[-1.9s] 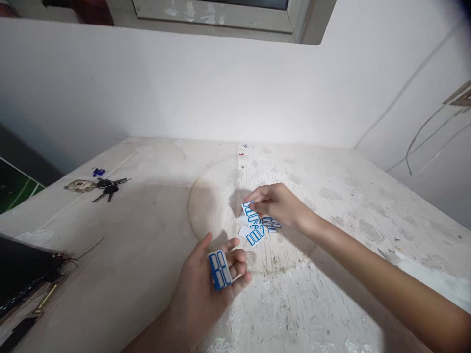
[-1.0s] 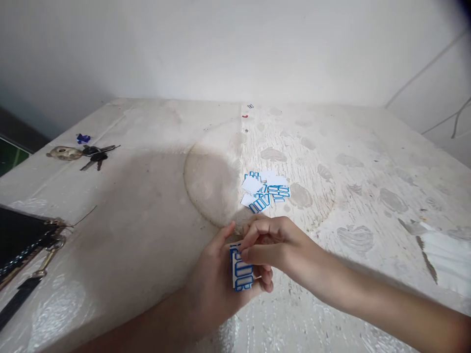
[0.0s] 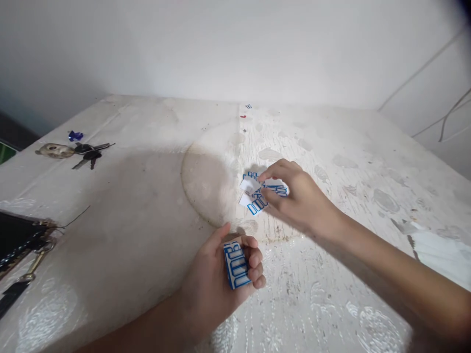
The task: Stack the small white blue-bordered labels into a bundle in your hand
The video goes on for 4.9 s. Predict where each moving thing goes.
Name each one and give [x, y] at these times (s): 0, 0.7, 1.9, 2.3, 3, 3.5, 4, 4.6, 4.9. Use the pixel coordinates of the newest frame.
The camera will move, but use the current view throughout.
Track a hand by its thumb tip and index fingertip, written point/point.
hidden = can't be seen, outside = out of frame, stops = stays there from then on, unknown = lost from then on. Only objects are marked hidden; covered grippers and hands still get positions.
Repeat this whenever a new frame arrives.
white blue-bordered label: [250, 186] [247, 186] [240, 271] [240, 267] stops
right hand: [265, 188]/[258, 184] [256, 184]/[253, 188] [245, 251]/[247, 269] [251, 219]/[242, 228] [251, 229]/[257, 251] [251, 193]/[250, 187] [252, 191]/[249, 182] [257, 193]/[243, 187] [260, 194]/[250, 191]

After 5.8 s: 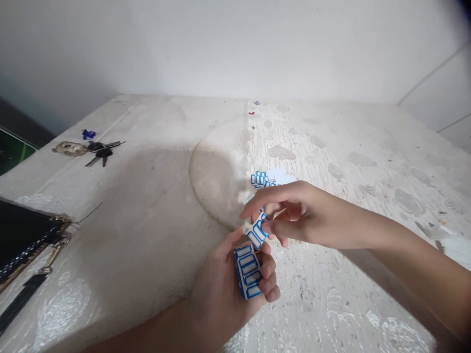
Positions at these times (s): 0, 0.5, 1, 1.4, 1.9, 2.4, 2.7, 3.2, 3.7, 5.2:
bundle of blue-bordered labels: [249, 273] [250, 272] [251, 274] [250, 272] [244, 269] [242, 270] [241, 266] [241, 259] [242, 263] [231, 264]
white blue-bordered label: [258, 231] [254, 244] [253, 271] [252, 269] [246, 268] [243, 269] [243, 265] [243, 259] hidden hidden
white blue-bordered label: hidden hidden [255, 200] [255, 200] [255, 200] [253, 201] [260, 184] [262, 204] [247, 262] [233, 263]
left hand: [248, 231]/[267, 250] [247, 230]/[265, 248] [248, 230]/[264, 245] [249, 230]/[262, 239] [245, 232]/[256, 257] [245, 231]/[251, 258] [242, 230]/[253, 253] [238, 225]/[260, 238] [242, 223]/[260, 233] [245, 233]/[235, 255]
right hand: [270, 226]/[247, 226] [263, 231]/[251, 242] [253, 253]/[259, 269] [254, 258]/[247, 254] [284, 176]/[278, 163] [254, 206]/[257, 200] [266, 183]/[260, 190] [269, 205]/[254, 194] [248, 247]/[254, 262] [287, 176]/[282, 170]

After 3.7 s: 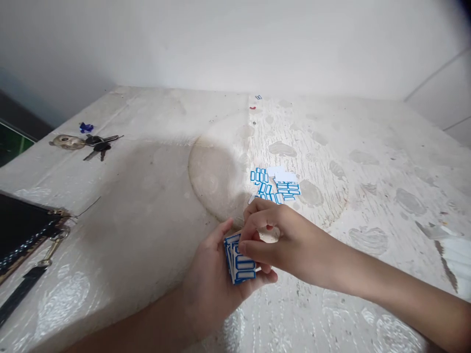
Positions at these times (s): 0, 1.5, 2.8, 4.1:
bundle of blue-bordered labels: [238, 260] [228, 261] [232, 258] [231, 255]
white blue-bordered label: [244, 260] [229, 260] [233, 257] [232, 255]
white blue-bordered label: [277, 174] [277, 174] [274, 181] [251, 215]
left hand: [240, 220]/[258, 231] [243, 230]/[232, 252] [239, 226]/[238, 249] [238, 215]/[246, 229]
right hand: [245, 245]/[251, 259] [286, 173]/[282, 167] [275, 179]/[268, 161] [256, 210]/[241, 195]

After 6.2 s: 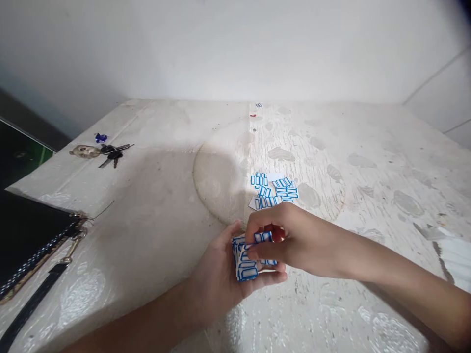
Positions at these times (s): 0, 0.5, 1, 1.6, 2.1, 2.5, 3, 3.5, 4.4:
bundle of blue-bordered labels: hidden [250, 267] [247, 266] [247, 269] [243, 265] [240, 262] [231, 260] [233, 257] [243, 267]
white blue-bordered label: [256, 252] [264, 262] [262, 260] [250, 268] [249, 270] [241, 261] [231, 259] [234, 256] hidden
white blue-bordered label: hidden hidden hidden [281, 188] [281, 188] [281, 188] [284, 186] [285, 189] [244, 266]
right hand: [254, 249]/[252, 256] [258, 264]/[266, 270] [256, 254]/[256, 246] [258, 247]/[241, 260] [253, 252]/[234, 262] [284, 164]/[276, 168] [289, 194]/[286, 190] [283, 188]/[284, 189] [239, 250]/[243, 252]

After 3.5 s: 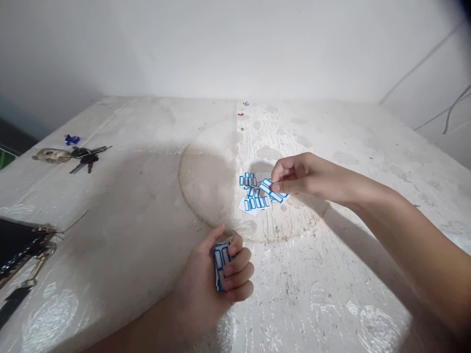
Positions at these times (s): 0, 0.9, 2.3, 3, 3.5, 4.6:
bundle of blue-bordered labels: [222, 266] [232, 277] [225, 270] [224, 270] [223, 263] hidden
white blue-bordered label: [273, 190] [234, 274] [226, 269] [225, 269] [224, 260] hidden
left hand: [228, 229]/[229, 255] [242, 234]/[257, 253] [234, 235]/[233, 260] [233, 234]/[233, 258] [229, 223]/[232, 253] unknown
right hand: [271, 190]/[272, 191] [227, 259]/[231, 261] [272, 195]/[269, 183] [273, 193]/[263, 188] [268, 193]/[261, 190] unknown

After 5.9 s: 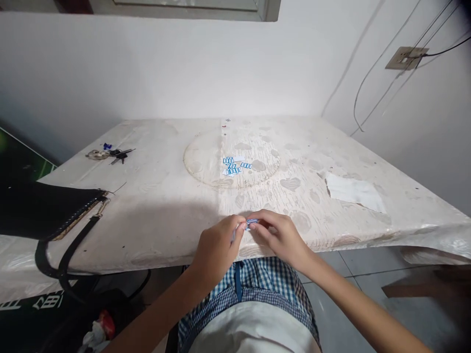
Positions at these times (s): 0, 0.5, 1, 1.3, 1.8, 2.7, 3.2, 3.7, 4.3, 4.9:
bundle of blue-bordered labels: [233, 235] [227, 233] [221, 232] [218, 230] [234, 260] [245, 266] [244, 266] [238, 266] [242, 267] [236, 225]
white blue-bordered label: [251, 224] [250, 224] [251, 224] [254, 220] [244, 249] [247, 264] [246, 265] hidden hidden hidden
left hand: [245, 227]/[249, 228] [244, 229]/[246, 231] [243, 229]/[245, 233] [240, 222]/[241, 225] [237, 225]/[249, 240] [250, 231]/[256, 245] [239, 227]/[251, 244] [235, 225]/[244, 252] [226, 224]/[252, 253] [232, 227]/[237, 230]
right hand: [253, 225]/[243, 222] [254, 228]/[244, 216] [254, 227]/[244, 215] [255, 219]/[250, 213] [254, 248]/[233, 240] [253, 263]/[236, 253] [246, 284]/[235, 239] [242, 288]/[230, 254] [252, 260]/[239, 251] [245, 227]/[228, 218]

